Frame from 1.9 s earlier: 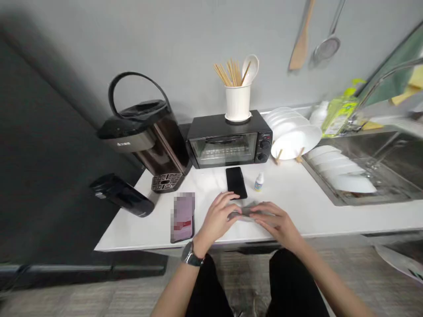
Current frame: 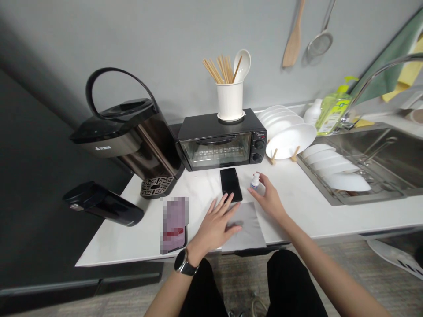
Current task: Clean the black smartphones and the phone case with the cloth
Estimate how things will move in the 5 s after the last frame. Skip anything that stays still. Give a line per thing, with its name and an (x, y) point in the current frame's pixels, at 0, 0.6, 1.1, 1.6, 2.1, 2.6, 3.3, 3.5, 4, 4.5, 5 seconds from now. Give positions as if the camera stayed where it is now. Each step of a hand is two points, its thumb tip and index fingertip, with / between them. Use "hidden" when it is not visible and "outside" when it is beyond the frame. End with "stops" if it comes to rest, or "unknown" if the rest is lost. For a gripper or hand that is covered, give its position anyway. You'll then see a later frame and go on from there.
small white spray bottle: (255, 181) (264, 249) (320, 259) (275, 220) hidden hidden hidden hidden (268, 184) (269, 172) (269, 172)
left hand: (241, 229)/(243, 204) (259, 251)/(253, 243) (209, 251)/(203, 270) (220, 217)/(218, 228) (218, 215)/(215, 229) (218, 215)/(215, 228) (227, 222)/(221, 230) (251, 238)/(238, 240) (242, 228)/(243, 212) (241, 210)/(236, 190) (228, 194)/(220, 180)
right hand: (250, 188)/(257, 174) (256, 259)/(257, 251) (319, 250)/(303, 249) (271, 224)/(261, 207) (249, 218)/(239, 212) (252, 216)/(242, 209) (255, 223)/(240, 218) (258, 235)/(239, 231) (264, 193)/(266, 173) (268, 204)/(266, 191) (255, 230)/(249, 221)

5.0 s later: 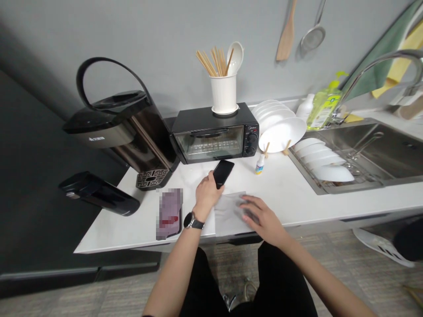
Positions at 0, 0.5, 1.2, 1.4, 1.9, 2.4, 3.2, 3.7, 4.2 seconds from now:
black smartphone: (222, 173) (223, 174) (241, 205) (244, 209) (242, 213) (242, 218) (232, 175) (228, 178) (228, 178)
translucent black-edged phone case: hidden hidden (243, 204) (245, 208) (243, 213) (244, 218) (254, 205) (256, 204) (215, 213)
left hand: (221, 186)/(214, 172) (223, 185)/(215, 173) (235, 219)/(232, 195) (237, 223)/(234, 196) (240, 229)/(228, 198) (244, 235)/(235, 202) (231, 187)/(232, 170) (248, 223)/(240, 184) (211, 229)/(201, 204)
right hand: (245, 217)/(240, 209) (249, 206)/(245, 198) (248, 184)/(242, 193) (250, 186)/(242, 194) (259, 200)/(250, 197) (259, 203)/(252, 200) (264, 197)/(264, 186) (264, 198)/(265, 186) (249, 203)/(249, 204)

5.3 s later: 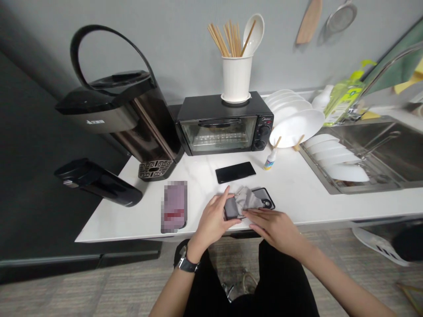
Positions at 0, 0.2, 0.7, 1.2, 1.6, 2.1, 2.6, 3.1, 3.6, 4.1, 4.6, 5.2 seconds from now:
gray cleaning cloth: (245, 200) (258, 193) (256, 198) (242, 205) (236, 204) (249, 199) (261, 200) (266, 206) (254, 204) (238, 208) (237, 205) (234, 205)
right hand: (251, 225)/(242, 212) (258, 214)/(255, 197) (259, 222)/(252, 207) (243, 234)/(238, 215) (221, 237)/(224, 212) (233, 227)/(238, 203) (253, 220)/(255, 199) (264, 222)/(260, 205) (254, 228)/(249, 210) (238, 239)/(234, 217) (221, 244)/(224, 213) (222, 243)/(223, 216)

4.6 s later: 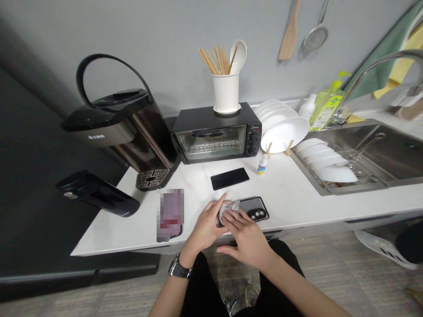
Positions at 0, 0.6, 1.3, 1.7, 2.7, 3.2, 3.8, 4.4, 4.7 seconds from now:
gray cleaning cloth: (229, 210) (227, 209) (249, 211) (227, 209) (228, 209) (240, 206) (231, 211) (244, 214) (230, 208)
left hand: (229, 225)/(227, 193) (229, 226)/(227, 193) (233, 230)/(229, 194) (232, 226)/(228, 194) (232, 226)/(230, 195) (234, 227)/(232, 195) (232, 226)/(231, 194) (239, 234)/(232, 196) (235, 229)/(231, 195)
right hand: (216, 249)/(220, 219) (217, 248)/(218, 221) (248, 234)/(243, 217) (216, 248)/(219, 219) (218, 241)/(222, 219) (227, 235)/(231, 214) (220, 243)/(223, 223) (242, 239)/(240, 225) (224, 239)/(227, 221)

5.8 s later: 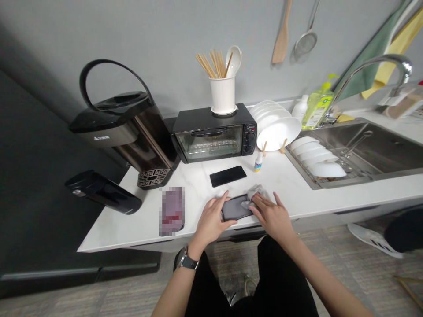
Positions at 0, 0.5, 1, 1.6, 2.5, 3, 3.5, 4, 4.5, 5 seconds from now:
gray cleaning cloth: (257, 195) (251, 199) (229, 207) (248, 198) (253, 200) (252, 204) (251, 204) (252, 207) (255, 207) (251, 204)
right hand: (244, 211)/(244, 202) (238, 218)/(240, 205) (226, 232)/(225, 215) (244, 213)/(244, 198) (249, 215)/(247, 201) (252, 220)/(247, 206) (251, 221)/(245, 205) (252, 228)/(244, 210) (254, 228)/(245, 209) (252, 231)/(242, 212)

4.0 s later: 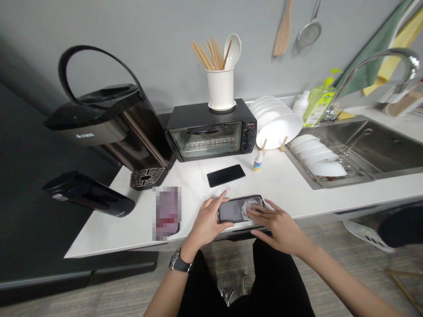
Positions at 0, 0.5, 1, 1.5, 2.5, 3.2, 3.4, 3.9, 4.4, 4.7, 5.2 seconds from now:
gray cleaning cloth: (251, 209) (255, 208) (250, 206) (249, 206) (250, 206) (229, 204) (253, 200) (253, 197) (241, 203) (235, 209) (248, 208)
right hand: (252, 230)/(243, 212) (254, 231)/(244, 211) (251, 234)/(241, 214) (251, 238)/(240, 215) (252, 242)/(240, 217) (228, 238)/(218, 218) (251, 228)/(241, 207) (251, 223)/(241, 205) (243, 222)/(232, 206) (240, 244)/(228, 223) (251, 246)/(238, 220)

